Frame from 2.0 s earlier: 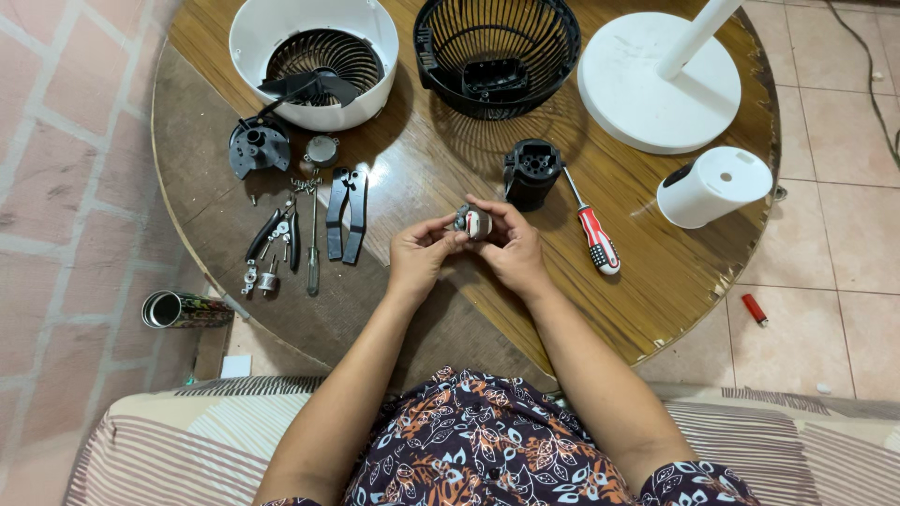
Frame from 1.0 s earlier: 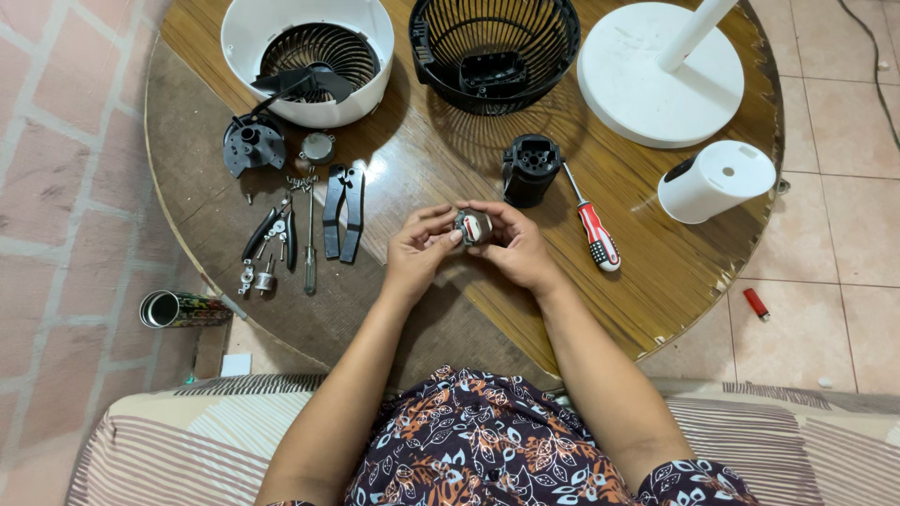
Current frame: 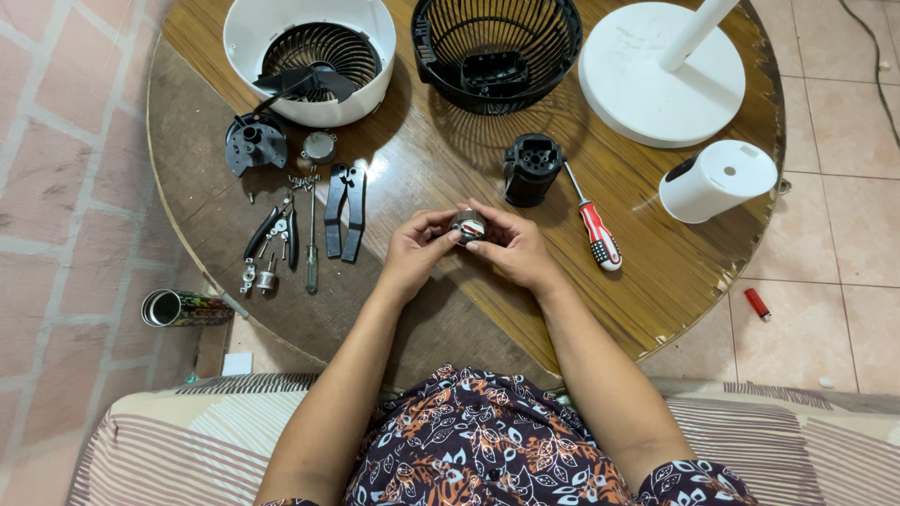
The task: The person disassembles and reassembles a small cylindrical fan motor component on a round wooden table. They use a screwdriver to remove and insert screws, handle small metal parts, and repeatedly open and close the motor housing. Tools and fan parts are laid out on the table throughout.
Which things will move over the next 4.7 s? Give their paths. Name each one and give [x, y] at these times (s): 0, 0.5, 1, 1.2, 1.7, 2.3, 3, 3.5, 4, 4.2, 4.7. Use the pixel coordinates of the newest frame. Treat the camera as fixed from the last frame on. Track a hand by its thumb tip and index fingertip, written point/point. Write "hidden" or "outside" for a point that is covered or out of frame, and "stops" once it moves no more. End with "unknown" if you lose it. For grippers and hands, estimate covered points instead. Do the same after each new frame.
small cylindrical motor stator with red windings: [468, 228] [468, 225] [466, 225] [466, 225] [466, 228] [467, 227] [460, 226] [466, 227] [465, 228] [461, 223] [442, 222]
left hand: [456, 235]/[457, 215] [459, 232]/[458, 213] [453, 224]/[456, 215] [455, 226]/[456, 216] [460, 235]/[457, 219] [453, 223]/[458, 217] [436, 214]/[453, 213] [446, 222]/[455, 213] [448, 225]/[456, 211] [444, 224]/[450, 210] [421, 234]/[428, 213]
right hand: [472, 247]/[471, 201] [471, 244]/[473, 200] [475, 242]/[473, 203] [477, 241]/[473, 205] [475, 241]/[471, 208] [485, 231]/[472, 206] [482, 219]/[463, 215] [486, 220]/[465, 209] [481, 223]/[468, 202] [479, 225]/[473, 198] [464, 235]/[455, 221]

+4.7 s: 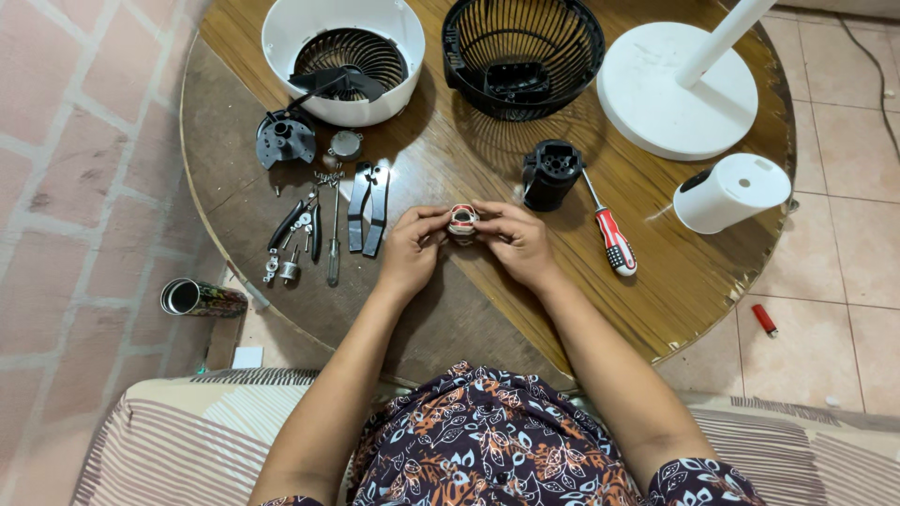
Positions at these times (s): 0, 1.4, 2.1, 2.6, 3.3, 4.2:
metal rotor with shaft: [290, 270] [279, 278] [419, 220] [473, 216] [464, 225] [460, 225]
left hand: [442, 234]/[450, 214] [289, 276]/[270, 268] [418, 233]/[410, 212] [475, 255]/[444, 195] [469, 249]/[453, 211] [471, 247]/[452, 207]
right hand: [484, 237]/[476, 223] [326, 259]/[310, 251] [436, 204]/[431, 201] [479, 211]/[479, 202] [465, 220]/[459, 208] [469, 222]/[464, 211]

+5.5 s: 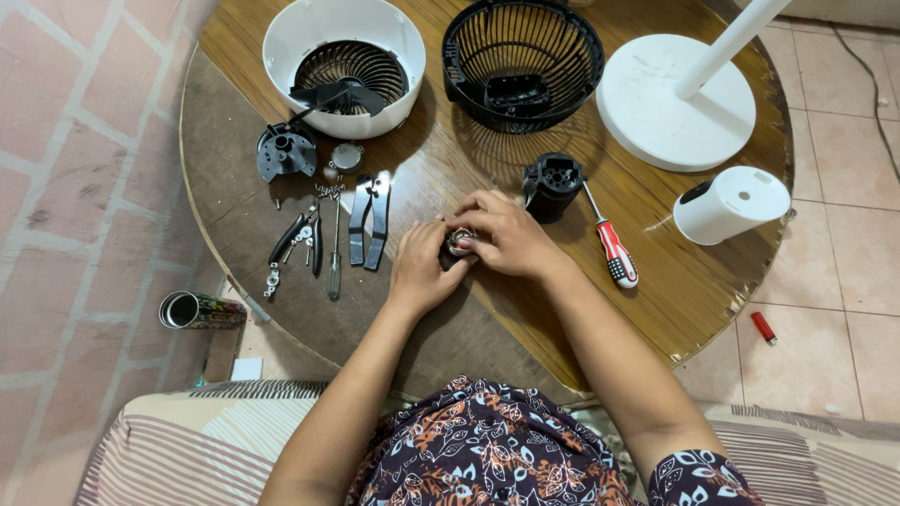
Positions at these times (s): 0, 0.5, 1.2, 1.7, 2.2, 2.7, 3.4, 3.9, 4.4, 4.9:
small metal motor end bracket: [273, 280] [273, 280] [273, 280] [257, 285] [305, 260] [431, 214] [461, 231] stops
left hand: [470, 260]/[451, 222] [469, 261]/[451, 223] [395, 256]/[374, 233] [257, 299]/[235, 291] [291, 277]/[280, 264] [416, 228]/[416, 211] [449, 237]/[449, 222] [449, 237]/[449, 221] [444, 237]/[449, 221] [430, 240]/[440, 226]
right hand: [462, 245]/[456, 227] [458, 245]/[458, 231] [420, 222]/[430, 215] [290, 265]/[290, 255] [326, 265]/[309, 244] [446, 231]/[445, 215] [481, 238]/[473, 223] [478, 238]/[472, 222] [476, 239]/[475, 225] [483, 242]/[479, 232]

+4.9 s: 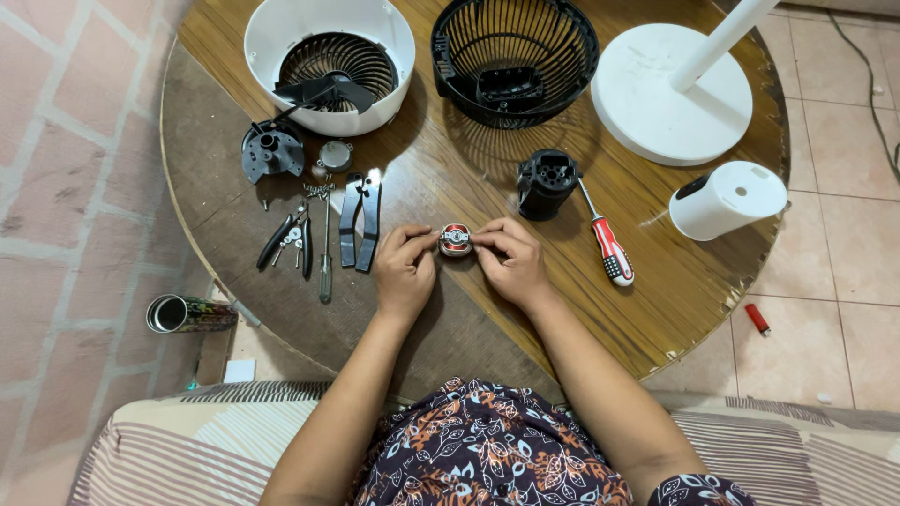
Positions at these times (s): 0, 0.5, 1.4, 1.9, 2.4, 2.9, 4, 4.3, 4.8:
red and white screwdriver: [607, 243] [607, 243] [607, 243] [607, 243] [607, 243] [607, 243] [607, 243] [591, 232] [589, 214]
long thin motor screw: [297, 259] [297, 259] [297, 259] [297, 259] hidden hidden hidden hidden [436, 211]
left hand: [424, 247]/[435, 233] [424, 249]/[435, 235] [443, 236]/[450, 240] [429, 234]/[437, 232] [274, 260]/[271, 257] [256, 273]/[254, 272] [430, 241]/[417, 241] [509, 240]/[513, 228] [443, 218]/[443, 217]
right hand: [478, 248]/[474, 238] [482, 244]/[481, 234] [477, 240]/[475, 230] [483, 235]/[477, 224] [396, 228]/[394, 218] [289, 266]/[285, 259] [514, 222]/[515, 211] [595, 233]/[618, 218] [591, 228]/[601, 218]

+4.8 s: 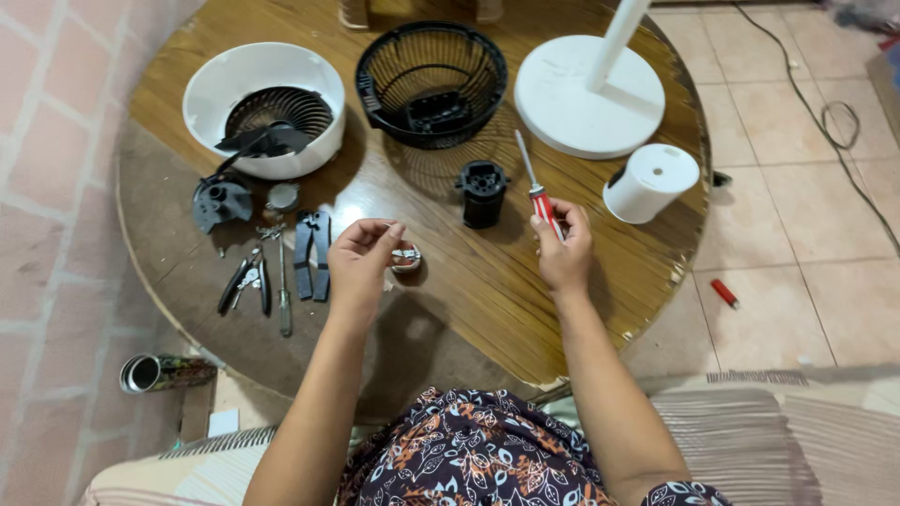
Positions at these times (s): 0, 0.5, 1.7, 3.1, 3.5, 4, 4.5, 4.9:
red and white screwdriver: [544, 209] [461, 253] [458, 258] [489, 232] [475, 235] [434, 223] [435, 230] [434, 232]
long thin motor screw: [397, 228] [364, 224] [361, 227] [411, 256] hidden hidden hidden hidden
left hand: [394, 230]/[394, 229] [348, 231]/[348, 221] [363, 234]/[351, 217] [400, 261]/[397, 240] [401, 263]/[399, 243] [412, 271]/[407, 249] stops
right hand: [537, 218]/[545, 208] [456, 267]/[447, 240] [461, 282]/[444, 250] [473, 218]/[496, 211] [454, 223]/[477, 199] [421, 225]/[395, 170] [422, 231]/[399, 203] [429, 235]/[406, 207]

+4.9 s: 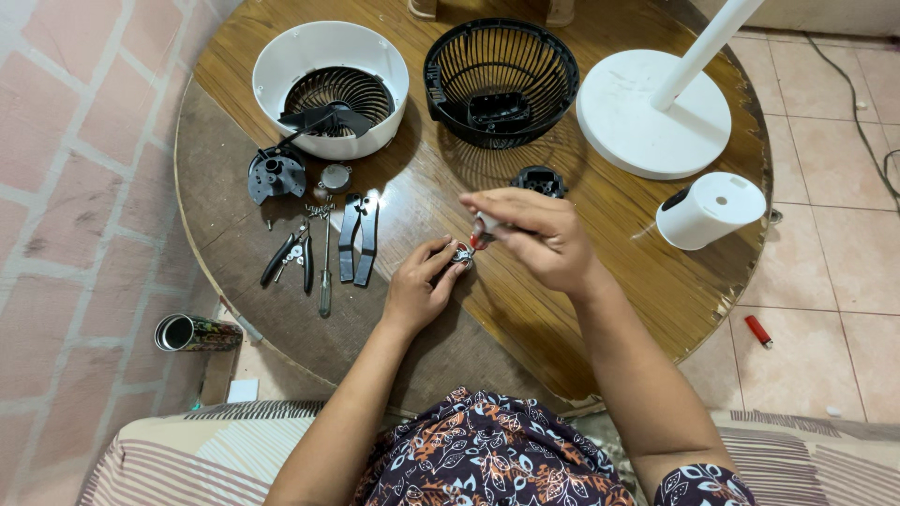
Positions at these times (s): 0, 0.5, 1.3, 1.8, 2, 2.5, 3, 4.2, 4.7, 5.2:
left hand: [460, 268]/[457, 243] [468, 267]/[460, 220] [484, 255]/[487, 245] [480, 252]/[480, 244] stops
right hand: [495, 234]/[479, 203] [507, 241]/[482, 210] [494, 238]/[486, 210] [508, 229]/[490, 188] [492, 235]/[503, 211] [488, 233]/[484, 192] [492, 244]/[479, 192] [495, 239]/[479, 207] [504, 243]/[490, 206] [501, 235]/[493, 202]

